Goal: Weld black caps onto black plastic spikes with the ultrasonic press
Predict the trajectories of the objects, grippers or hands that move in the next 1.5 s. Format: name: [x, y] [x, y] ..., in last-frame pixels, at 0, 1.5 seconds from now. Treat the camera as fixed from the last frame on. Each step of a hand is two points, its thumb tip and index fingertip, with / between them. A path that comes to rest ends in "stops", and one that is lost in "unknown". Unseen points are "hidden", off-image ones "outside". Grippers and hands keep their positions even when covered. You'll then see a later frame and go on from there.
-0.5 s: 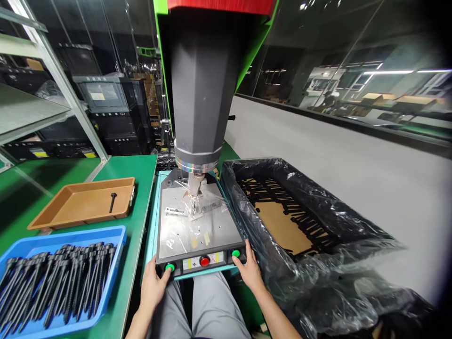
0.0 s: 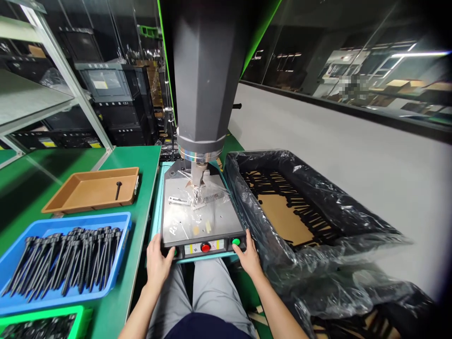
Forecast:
left hand: [172, 246]/[161, 232] [156, 251]/[157, 246]
right hand: [235, 243]/[247, 229] [229, 202]/[231, 202]

